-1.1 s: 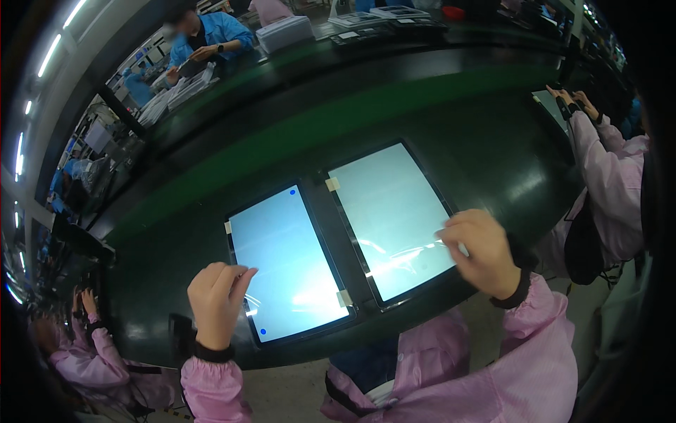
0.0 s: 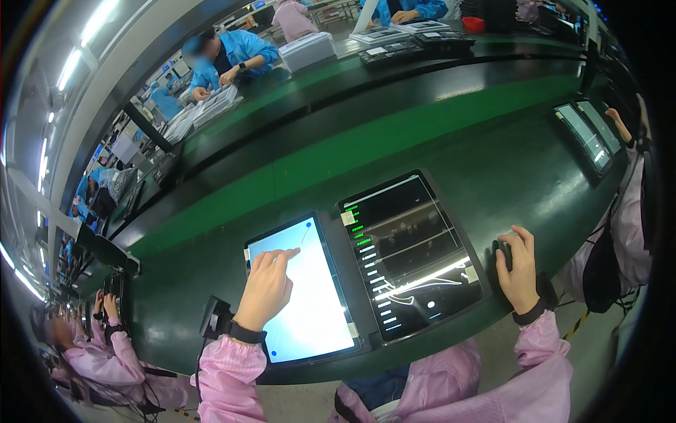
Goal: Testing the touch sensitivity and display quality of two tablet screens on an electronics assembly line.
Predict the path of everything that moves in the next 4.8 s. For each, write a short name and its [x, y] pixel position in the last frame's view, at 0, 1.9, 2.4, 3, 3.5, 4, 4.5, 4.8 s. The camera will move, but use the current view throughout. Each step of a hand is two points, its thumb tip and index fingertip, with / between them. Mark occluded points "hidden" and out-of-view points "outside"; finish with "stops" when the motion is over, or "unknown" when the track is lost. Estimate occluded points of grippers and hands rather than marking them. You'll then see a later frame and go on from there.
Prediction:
left hand: [280, 277]/[294, 252] [278, 360]/[273, 335] [240, 286]/[237, 270] [249, 299]/[247, 285] [245, 297]/[243, 284] [281, 240]/[289, 220] [271, 252]/[277, 228] [242, 265]/[245, 243]

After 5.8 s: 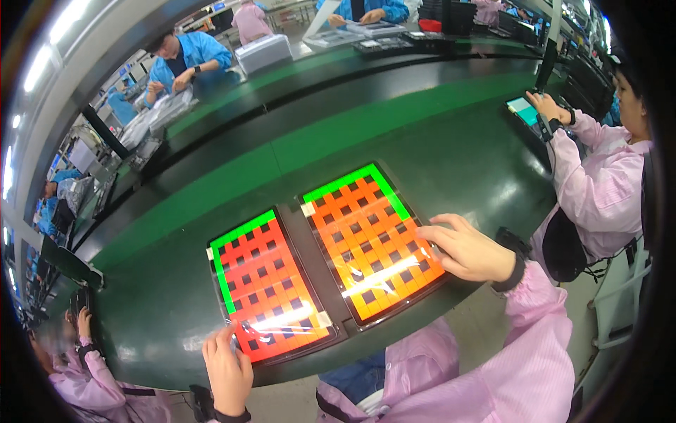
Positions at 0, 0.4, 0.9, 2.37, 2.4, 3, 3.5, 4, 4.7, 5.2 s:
left hand: [237, 357]/[231, 330] [255, 389]/[249, 363] [313, 368]/[314, 342] [402, 382]/[405, 321] [403, 380]/[404, 319] [425, 379]/[443, 340] [289, 291]/[294, 276] [329, 312]/[335, 302] [216, 282]/[216, 266] [249, 267]/[250, 245]
right hand: [442, 258]/[421, 236] [459, 302]/[438, 280] [402, 343]/[371, 323] [361, 402]/[351, 396] [362, 399]/[351, 393] [338, 379]/[320, 371] [320, 314]/[307, 298] [250, 400]/[219, 367] [360, 217]/[342, 200] [349, 229]/[330, 211]

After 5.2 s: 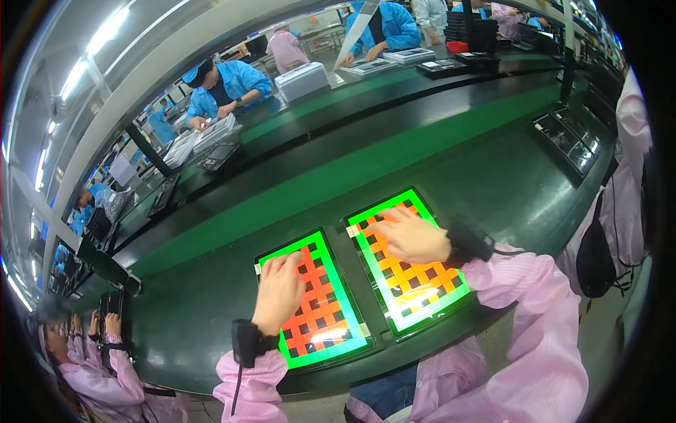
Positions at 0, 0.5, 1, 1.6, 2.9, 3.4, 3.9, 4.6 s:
left hand: [296, 278]/[299, 258] [313, 299]/[316, 272] [319, 320]/[316, 294] [295, 349]/[283, 327] [294, 357]/[293, 330] [301, 321]/[299, 293] [296, 281]/[293, 256] [275, 337]/[276, 321]
right hand: [392, 245]/[374, 229] [392, 269]/[375, 249] [403, 291]/[384, 267] [438, 292]/[429, 263] [393, 235]/[381, 214] [432, 277]/[417, 256] [451, 301]/[426, 283] [458, 282]/[436, 264]

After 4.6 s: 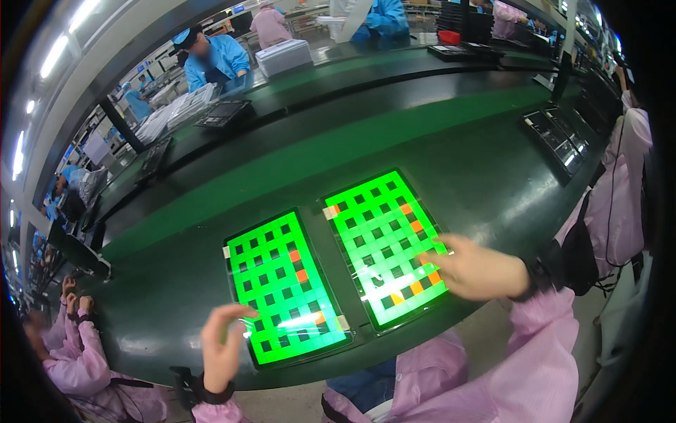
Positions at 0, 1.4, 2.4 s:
left hand: [247, 330]/[249, 312] [312, 353]/[318, 328] [291, 317]/[281, 287]
right hand: [444, 274]/[421, 253] [375, 231]/[352, 210] [426, 356]/[410, 345]

